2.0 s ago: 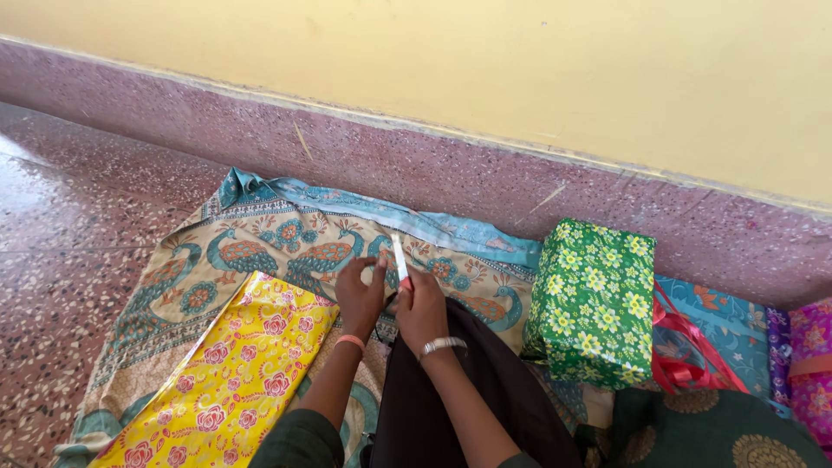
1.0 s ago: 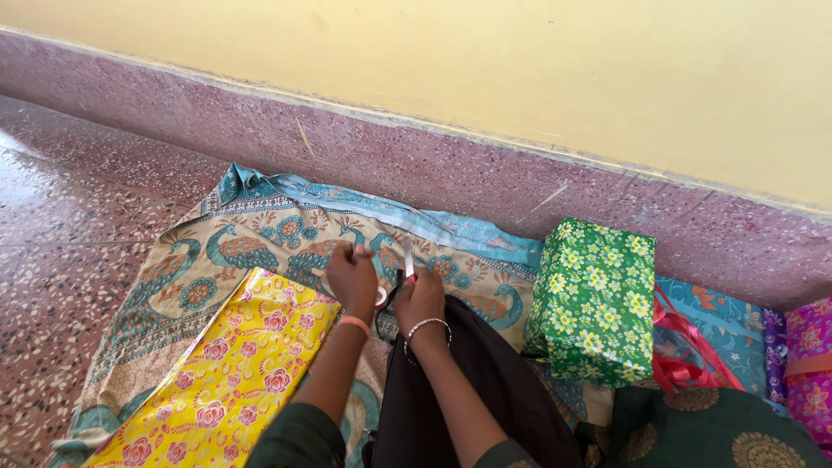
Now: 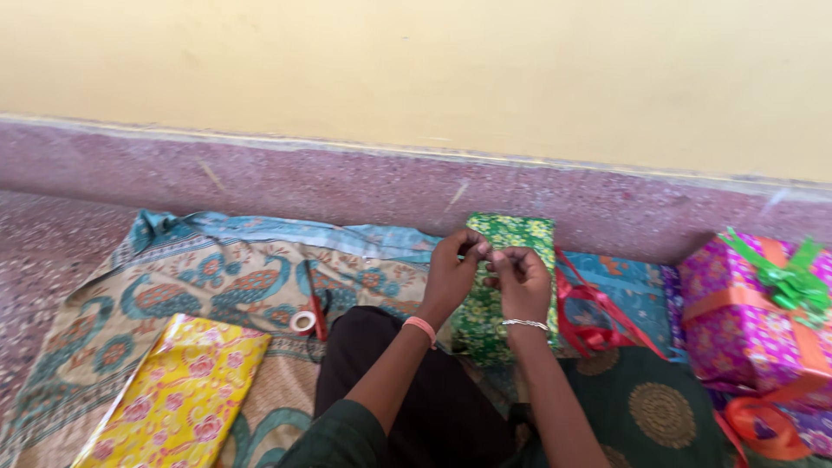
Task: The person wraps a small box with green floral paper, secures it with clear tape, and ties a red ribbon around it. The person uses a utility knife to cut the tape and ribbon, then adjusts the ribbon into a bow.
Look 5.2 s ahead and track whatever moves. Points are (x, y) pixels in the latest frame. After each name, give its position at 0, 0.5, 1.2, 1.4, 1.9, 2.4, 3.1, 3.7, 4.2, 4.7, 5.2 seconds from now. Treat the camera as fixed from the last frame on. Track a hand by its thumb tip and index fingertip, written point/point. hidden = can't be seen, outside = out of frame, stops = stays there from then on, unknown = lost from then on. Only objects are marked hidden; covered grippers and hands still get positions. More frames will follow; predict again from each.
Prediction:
red ribbon: (588, 309) (588, 309) (572, 287) (578, 274) (568, 264) (563, 286) (549, 276) (557, 269) (552, 276) stops
piece of clear tape: (489, 254) (528, 260) (520, 264) (512, 258) (519, 263) hidden hidden hidden hidden hidden hidden
left hand: (486, 245)/(485, 247) (530, 258)/(525, 261) (519, 262)/(519, 263) (510, 250)/(510, 254) (521, 259)/(523, 277) (516, 267)/(524, 268) (507, 259)/(516, 262) (516, 256)/(509, 261) (517, 258)/(512, 259) (511, 268)/(509, 265) (505, 275)/(503, 271)
right hand: (498, 255)/(500, 256) (590, 289)/(587, 292) (576, 280)/(576, 282) (589, 271)/(587, 272) (565, 266)/(564, 268) (564, 270)/(568, 268) (534, 294)/(542, 288) (565, 281)/(572, 279) (559, 284)/(565, 283) (567, 279)/(573, 277) (565, 275)/(572, 274)

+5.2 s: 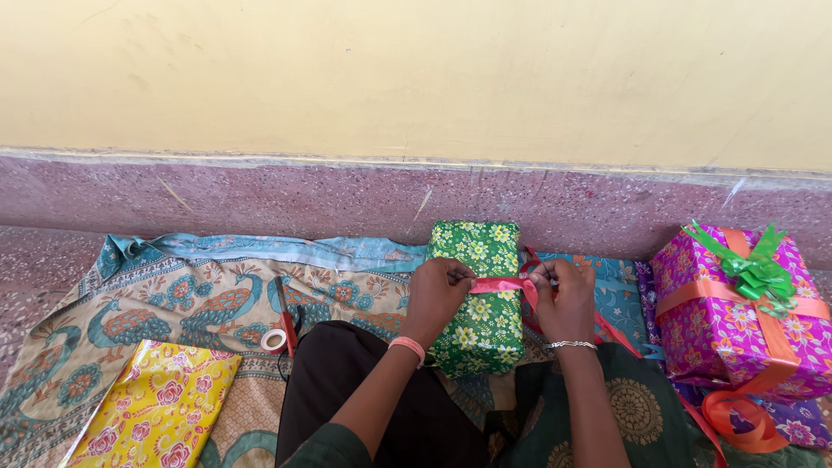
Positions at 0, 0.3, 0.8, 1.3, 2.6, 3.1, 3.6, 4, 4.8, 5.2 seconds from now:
red ribbon: (507, 285) (508, 285) (518, 284) (513, 285) (536, 272) (539, 272) (540, 273) (540, 273) (539, 272) (526, 261)
right hand: (532, 278)/(538, 276) (530, 278)/(537, 277) (551, 265)/(558, 266) (536, 262)/(544, 266) (487, 288)/(494, 289) (483, 281)/(488, 280) (478, 284)/(485, 282) (476, 286)/(480, 285) (479, 295)/(477, 288) (477, 300)/(477, 293)

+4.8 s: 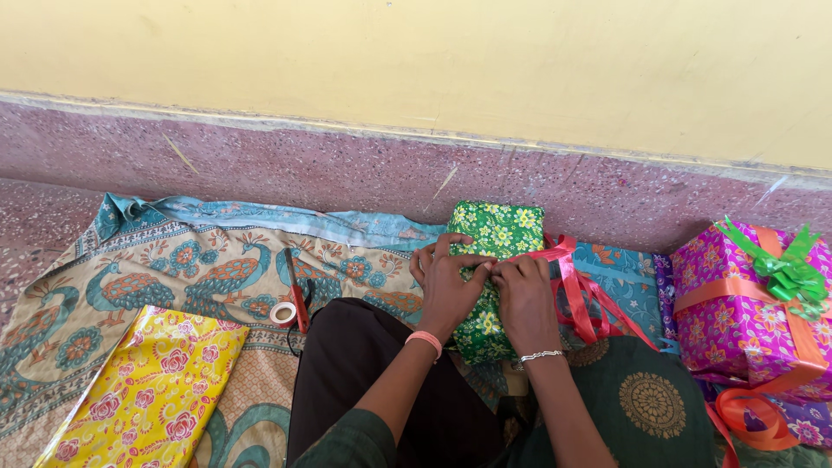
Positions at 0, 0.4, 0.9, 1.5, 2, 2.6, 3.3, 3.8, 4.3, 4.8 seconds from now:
red ribbon: (562, 257) (548, 245) (545, 244) (548, 244) (528, 251) (526, 264) stops
right hand: (497, 277)/(496, 269) (495, 282)/(495, 275) (511, 295)/(495, 282) (517, 291)/(499, 277) (551, 264)/(552, 234) (546, 252)/(562, 258) (551, 245)/(567, 262) (543, 249)/(560, 259) (549, 250)/(565, 258) (544, 254)/(556, 251)

